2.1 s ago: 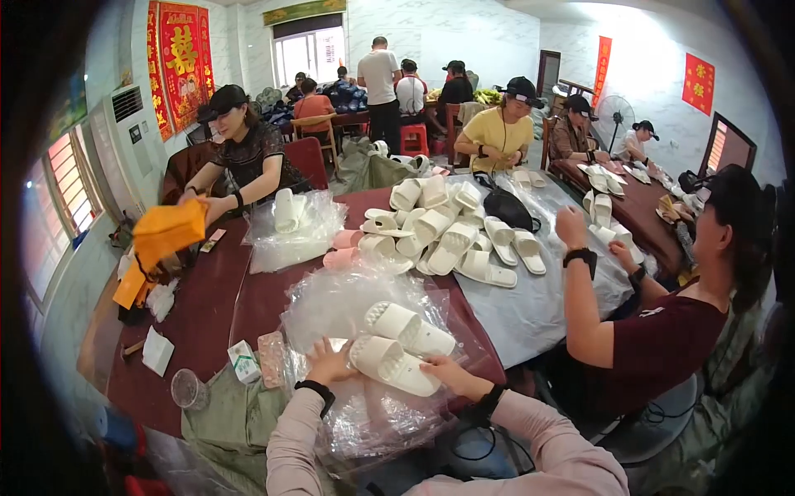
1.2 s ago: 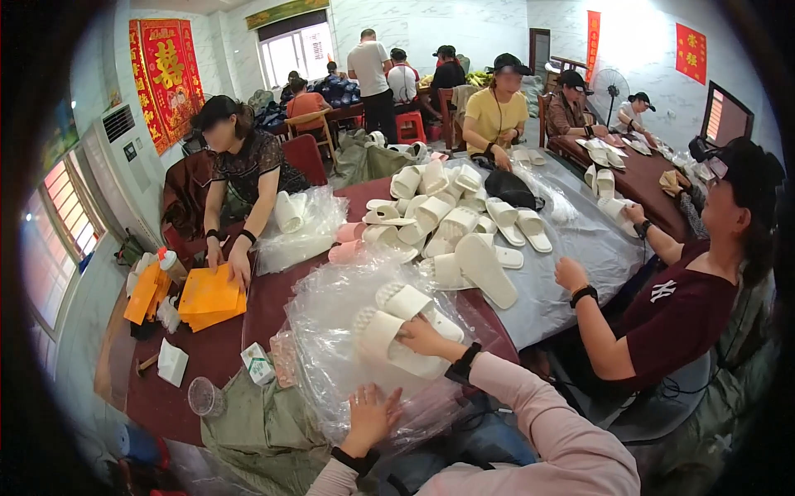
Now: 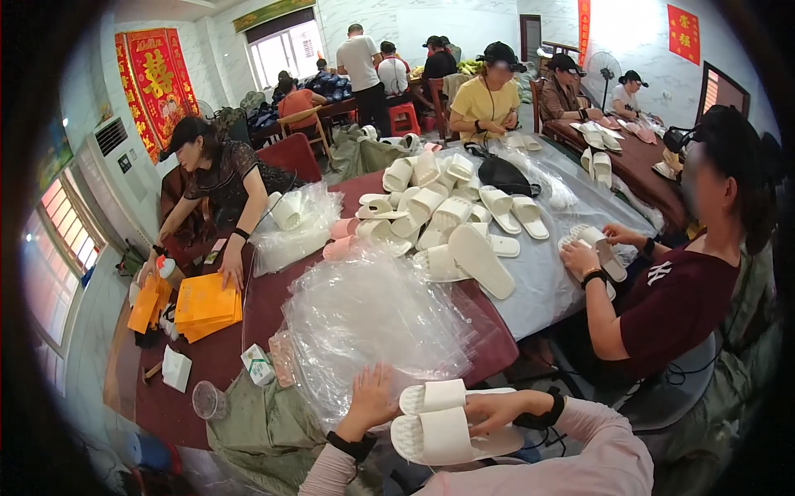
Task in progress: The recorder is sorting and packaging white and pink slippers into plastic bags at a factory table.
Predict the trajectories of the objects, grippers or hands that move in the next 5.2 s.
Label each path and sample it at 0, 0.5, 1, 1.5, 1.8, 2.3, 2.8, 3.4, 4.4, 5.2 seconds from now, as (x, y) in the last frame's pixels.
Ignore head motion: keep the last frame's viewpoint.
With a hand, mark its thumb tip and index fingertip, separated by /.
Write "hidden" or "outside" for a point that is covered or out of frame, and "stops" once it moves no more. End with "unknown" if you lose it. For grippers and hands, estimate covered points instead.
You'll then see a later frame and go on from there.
pair of white slippers: (450, 424) (447, 408) (446, 395) (448, 381) (448, 370) (421, 349) (394, 343) (373, 351) (251, 490) (337, 467)
clear plastic bag: (373, 332) (372, 333) (372, 338) (379, 339) (386, 343) (396, 349) (381, 354) (379, 357) outside outside
left hand: (404, 398)/(389, 367) (389, 383)/(390, 367) (385, 382)/(386, 364) (408, 384)/(415, 360) (417, 388)/(428, 365) (442, 405)/(456, 382) (382, 406)/(368, 388) (373, 394)/(374, 384) (182, 486)/(178, 475) (338, 495)/(338, 485)
right hand: (467, 435)/(442, 427) (456, 426)/(440, 412) (451, 410)/(436, 396) (439, 406)/(435, 393) (434, 394)/(434, 381) (416, 375)/(417, 359) (386, 363)/(391, 351) (390, 373)/(381, 358) (402, 386)/(392, 362) (378, 468)/(353, 453)

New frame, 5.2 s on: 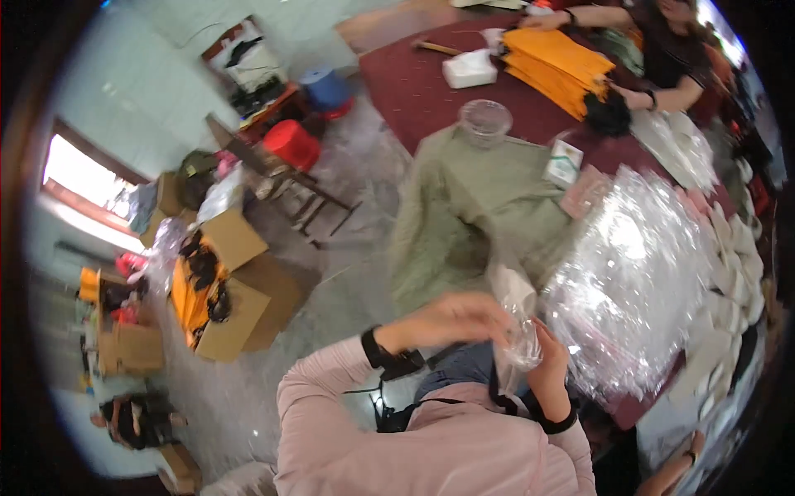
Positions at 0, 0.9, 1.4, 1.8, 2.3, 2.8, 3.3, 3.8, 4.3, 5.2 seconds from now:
pair of white slippers: (513, 310) (546, 332) (419, 215) (473, 236) (466, 221) hidden hidden hidden hidden hidden
clear plastic bag: (514, 320) (563, 351) (412, 236) (458, 246) (457, 230) hidden hidden hidden hidden hidden
pair of white slippers: (698, 346) (698, 346) (698, 346) (698, 346) (698, 346) (698, 346) (698, 346) (698, 346) (683, 339) (680, 384)
green woven sack: (466, 217) (472, 223) (454, 191) (467, 223) (481, 202) (489, 210) (516, 222) stops
left hand: (488, 335)/(502, 328) (441, 245)/(438, 228) (347, 269)/(347, 256) (340, 296)/(346, 290) (383, 282)/(388, 279) (419, 279)/(422, 277) (399, 301)/(401, 300) (577, 333)/(601, 316) (568, 332)/(588, 314) (573, 337)/(596, 322)
right hand: (516, 346)/(528, 316) (590, 402)/(588, 377) (443, 279)/(440, 250) (469, 256)/(473, 241) (463, 256)/(470, 233) (428, 271)/(452, 241) (579, 311)/(597, 296) (629, 352)/(646, 348) (670, 354)/(669, 353) (679, 393)/(679, 393)

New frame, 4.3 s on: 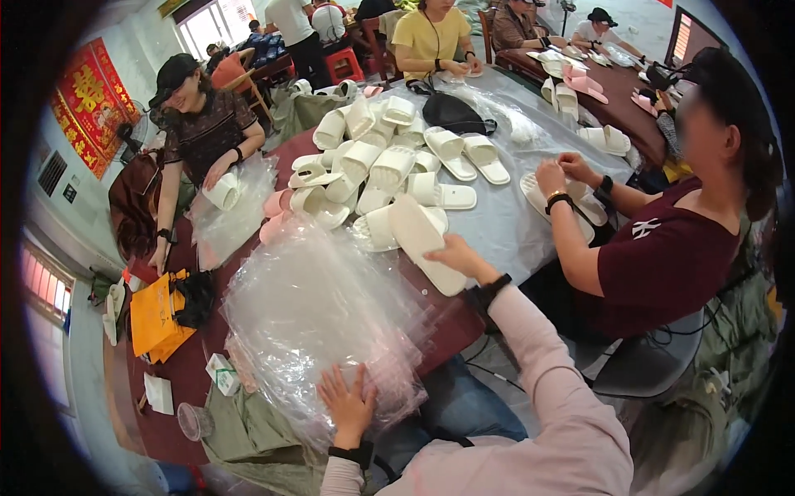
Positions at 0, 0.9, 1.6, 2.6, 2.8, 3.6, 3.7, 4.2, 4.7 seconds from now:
pair of white slippers: (412, 238) (446, 268) (429, 258) (443, 261) (441, 267) (473, 304) (447, 354) (413, 426) (413, 424)
left hand: (373, 390)/(359, 367) (378, 386)/(366, 363) (376, 385)/(363, 363) (377, 379)/(364, 356) (379, 384)/(366, 362) (369, 385)/(360, 356) (371, 384)/(360, 354) (369, 384)/(363, 364) (348, 366)/(345, 364)
right hand: (426, 257)/(430, 250) (459, 264)/(464, 255) (450, 224)/(426, 235) (441, 243)/(438, 238) (443, 270)/(435, 256) (482, 298)/(470, 289) (464, 344)/(452, 333) (430, 418)/(416, 406) (431, 415)/(419, 405)

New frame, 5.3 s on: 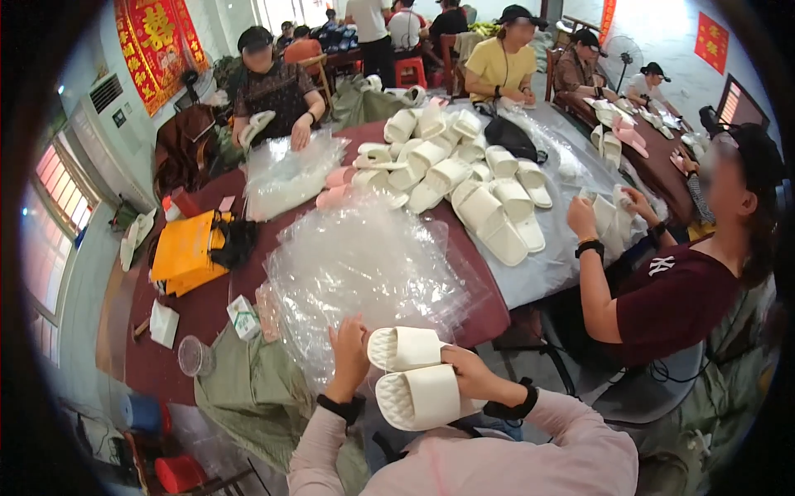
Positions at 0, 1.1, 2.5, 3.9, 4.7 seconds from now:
pair of white slippers: (420, 377) (437, 320) (342, 287) (267, 459) hidden
clear plastic bag: (363, 291) (366, 300) (343, 295) (254, 458) hidden
left hand: (368, 336)/(365, 329) (411, 346)/(424, 327) (290, 313)/(283, 284) (215, 480)/(214, 462) (282, 410)/(286, 407)
right hand: (436, 374)/(428, 359) (434, 329)/(437, 322) (369, 364)/(359, 334) (385, 344)/(379, 312) (365, 354)/(363, 330)

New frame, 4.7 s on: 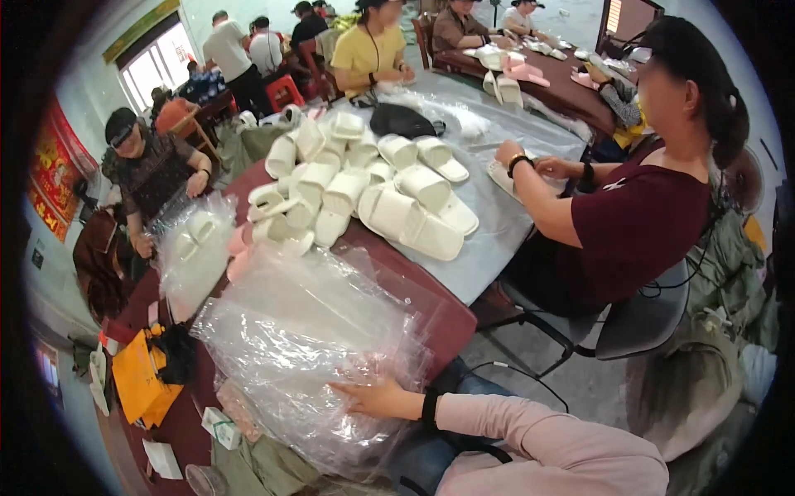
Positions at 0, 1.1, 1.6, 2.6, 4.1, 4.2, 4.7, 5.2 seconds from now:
pair of white slippers: (419, 213) (419, 213) (417, 211) (429, 354) (405, 344) (412, 378) (396, 415) (424, 423)
clear plastic bag: (317, 353) (317, 353) (317, 353) (317, 353) (305, 351) (306, 350) (312, 335) (311, 348)
left hand: (309, 481)/(311, 475) (381, 372)/(353, 352) (380, 374)/(355, 354) (376, 371)/(343, 354) (383, 416)/(356, 383) (381, 414)/(356, 382) (349, 403)/(346, 378) (339, 377)/(339, 364)
right hand: (349, 410)/(334, 388) (416, 273)/(420, 253) (414, 210)/(428, 199) (458, 353)/(444, 336) (427, 345)/(418, 326) (438, 375)/(425, 358) (417, 402)/(403, 388) (445, 413)/(430, 403)

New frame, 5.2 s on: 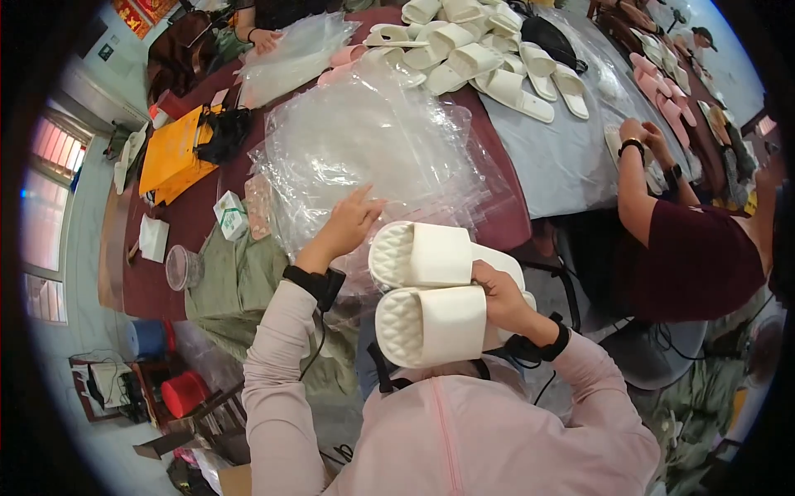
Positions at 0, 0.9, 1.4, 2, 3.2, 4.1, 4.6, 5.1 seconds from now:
pair of white slippers: (437, 294) (459, 229) (471, 217) (431, 164) (265, 376) (228, 398) (282, 343) (314, 309)
clear plastic bag: (366, 174) (363, 167) (361, 170) (386, 167) (244, 359) (225, 405) (278, 344) (309, 308)
left hand: (376, 214)/(382, 204) (383, 209)/(396, 186) (426, 227)/(446, 201) (436, 292)/(467, 276) (143, 346)/(154, 345) (139, 416)/(148, 399) (234, 346)/(236, 341) (347, 285)/(343, 274)
right hand: (458, 299)/(451, 280) (463, 236)/(464, 215) (458, 228)/(461, 218) (432, 206)/(439, 189) (271, 349)/(248, 345) (379, 238)/(370, 205) (386, 235)/(377, 203) (402, 228)/(395, 196)

